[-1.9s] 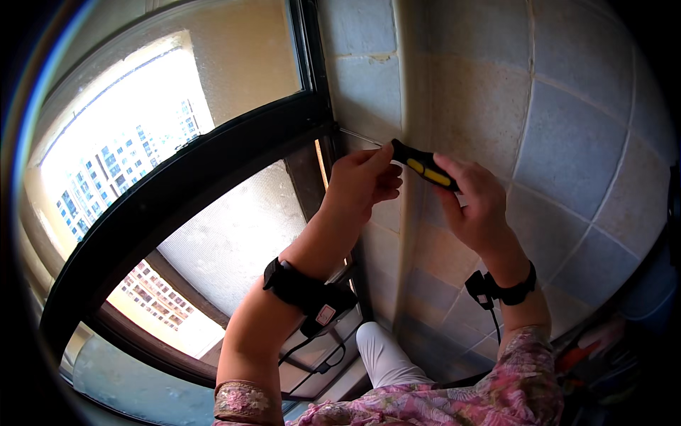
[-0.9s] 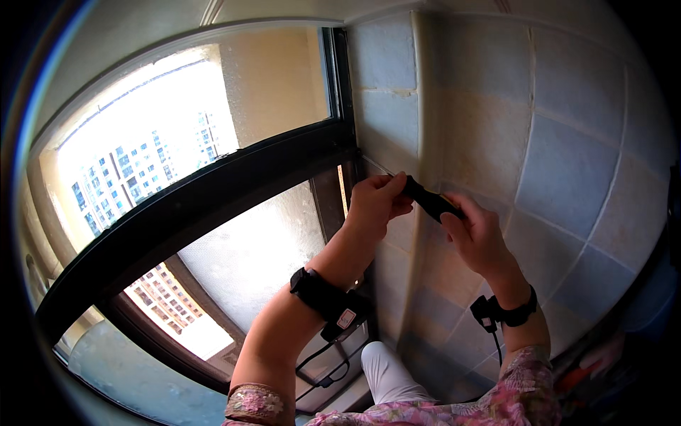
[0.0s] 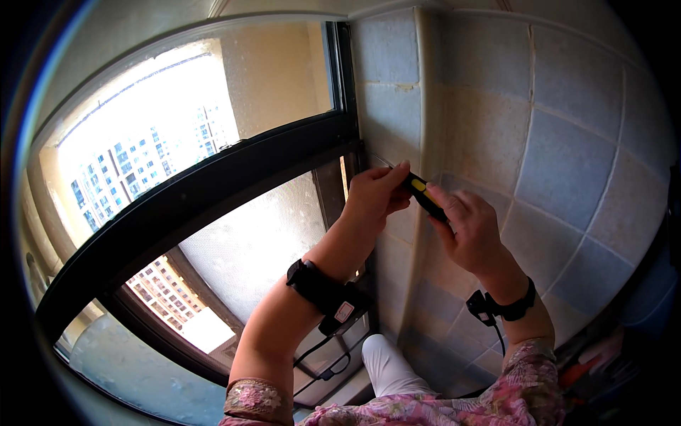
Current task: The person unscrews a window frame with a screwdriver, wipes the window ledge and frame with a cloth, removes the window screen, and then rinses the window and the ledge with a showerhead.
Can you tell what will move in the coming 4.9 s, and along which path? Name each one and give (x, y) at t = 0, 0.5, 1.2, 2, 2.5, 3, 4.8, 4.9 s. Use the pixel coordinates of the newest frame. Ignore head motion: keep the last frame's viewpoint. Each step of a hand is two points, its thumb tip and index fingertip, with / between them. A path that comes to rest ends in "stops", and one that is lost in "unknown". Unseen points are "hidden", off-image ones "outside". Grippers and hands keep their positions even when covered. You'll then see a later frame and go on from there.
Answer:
black and yellow screwdriver: (417, 187) (421, 185) (451, 170) (419, 183) (419, 181) (419, 185) (441, 188) (441, 186)
dark-framed window screen: (266, 282) (266, 282) (266, 282) (266, 282) (266, 282) (266, 282) (294, 274) (294, 272)
left hand: (402, 164)/(407, 176) (405, 165)/(410, 175) (436, 150)/(436, 156) (402, 167)/(411, 174) (400, 160)/(411, 166) (398, 165)/(406, 170) (320, 169)/(316, 161) (315, 171)/(311, 164)
right hand: (439, 216)/(435, 184) (444, 213)/(446, 184) (469, 184)/(469, 162) (431, 208)/(439, 180) (430, 211)/(438, 185) (434, 217)/(436, 189) (457, 213)/(461, 194) (456, 212)/(460, 192)

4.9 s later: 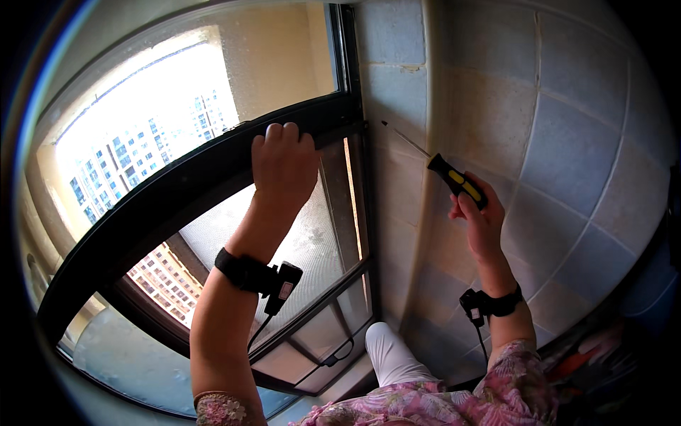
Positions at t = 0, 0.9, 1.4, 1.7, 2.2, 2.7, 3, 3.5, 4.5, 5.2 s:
black and yellow screwdriver: (445, 170) (396, 176) (313, 187) (331, 159) (365, 143) (356, 145) (357, 147) (349, 160) (175, 345) (148, 342)
dark-framed window screen: (293, 259) (298, 278) (292, 287) (296, 283) (309, 272) (302, 277) (305, 277) (289, 285) (289, 285) (282, 285)
left hand: (315, 153)/(310, 146) (350, 159)/(341, 139) (326, 118)/(325, 126) (346, 109)/(341, 116) (372, 100)/(367, 119) (359, 104)/(358, 119) (362, 103)/(362, 119) (337, 115)/(346, 136) (135, 298)/(139, 290) (119, 286)/(115, 280)
right hand: (461, 197)/(464, 177) (425, 208)/(407, 191) (373, 164)/(383, 147) (361, 168)/(371, 151) (369, 171)/(371, 153) (375, 135)/(375, 130) (373, 131)/(378, 135) (388, 167)/(386, 163) (170, 249)/(158, 247) (130, 237)/(123, 237)

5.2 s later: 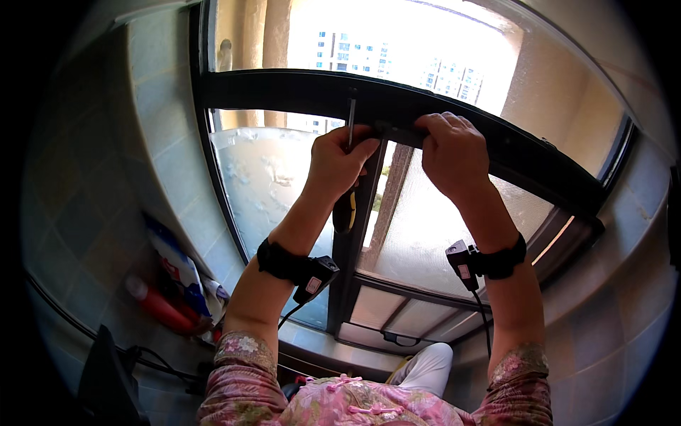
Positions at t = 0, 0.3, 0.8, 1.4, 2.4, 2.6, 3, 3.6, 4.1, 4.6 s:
black and yellow screwdriver: (346, 197) (343, 205) (367, 150) (347, 204) (340, 288) (316, 311) (296, 372) (286, 384) (287, 382) (293, 388)
small metal screw: hidden hidden hidden hidden (357, 249) (331, 293) (309, 330) hidden hidden hidden
left hand: (375, 144)/(369, 136) (384, 151)/(374, 145) (378, 156)/(367, 161) (383, 152)/(373, 152) (353, 247)/(357, 252) (324, 295)/(326, 303) (299, 364)/(298, 369) (291, 377)/(293, 379) (289, 375)/(291, 377) (285, 372)/(289, 374)
right hand: (431, 130)/(424, 124) (427, 135)/(420, 132) (427, 143)/(419, 143) (404, 132)/(402, 123) (366, 254)/(360, 249) (344, 299)/(338, 296) (312, 333)/(311, 330) (291, 321)/(292, 320) (303, 336)/(304, 338) (312, 365)/(310, 365)

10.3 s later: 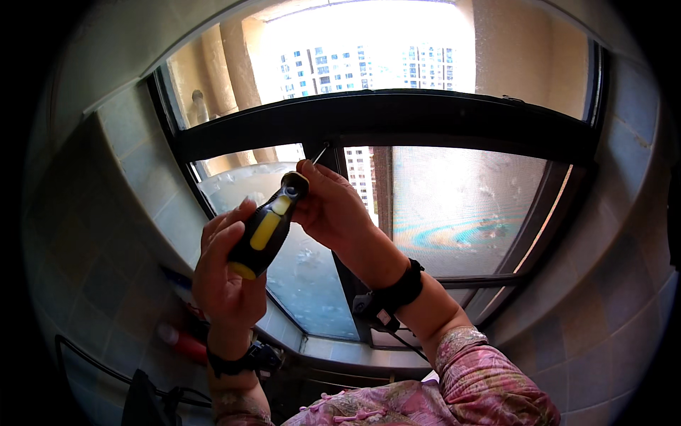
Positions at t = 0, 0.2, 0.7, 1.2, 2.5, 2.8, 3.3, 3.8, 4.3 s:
black and yellow screwdriver: (283, 201) (282, 201) (285, 202) (336, 227) (398, 151) (400, 152) (400, 143) (395, 144) (381, 120)
dark-framed window screen: (447, 253) (447, 253) (447, 253) (447, 253) (435, 271) (434, 270) (431, 260) (414, 259) (388, 285)
left hand: (278, 262)/(234, 222) (287, 257)/(240, 222) (302, 275)/(250, 230) (329, 270)/(294, 205) (320, 149)/(318, 146) (322, 147)/(320, 148) (318, 146)/(317, 137) (323, 150)/(322, 145) (345, 149)/(342, 146)
right hand: (311, 161)/(294, 170) (310, 165)/(294, 172) (312, 163)/(298, 172) (350, 170)/(337, 170) (375, 145)/(373, 140) (375, 143)/(373, 139) (376, 139)/(374, 135) (377, 139)/(375, 134) (386, 134)/(386, 122)

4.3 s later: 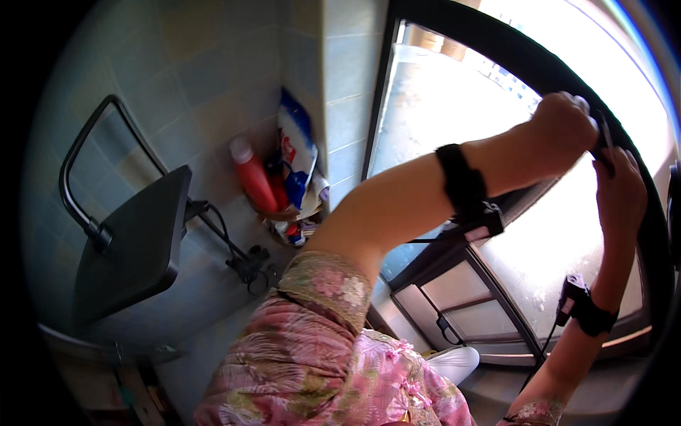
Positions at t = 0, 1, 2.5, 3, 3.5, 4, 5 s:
black and yellow screwdriver: (608, 149) (593, 142) (604, 187) (606, 190) (605, 191) (603, 190) (571, 240)
dark-framed window screen: (511, 277) (523, 266) (520, 281) (518, 283) (516, 282) (514, 281) (513, 308)
left hand: (573, 141)/(574, 136) (567, 130)/(564, 124) (556, 124)/(563, 117) (558, 121)/(565, 112) (558, 130)/(565, 112) (566, 139)/(564, 127) (382, 182)/(380, 183)
right hand: (603, 163)/(609, 154) (592, 156)/(601, 149) (595, 167)/(598, 160) (596, 169)/(599, 164) (590, 162)/(599, 162) (595, 165)/(599, 162) (578, 193)/(579, 181)

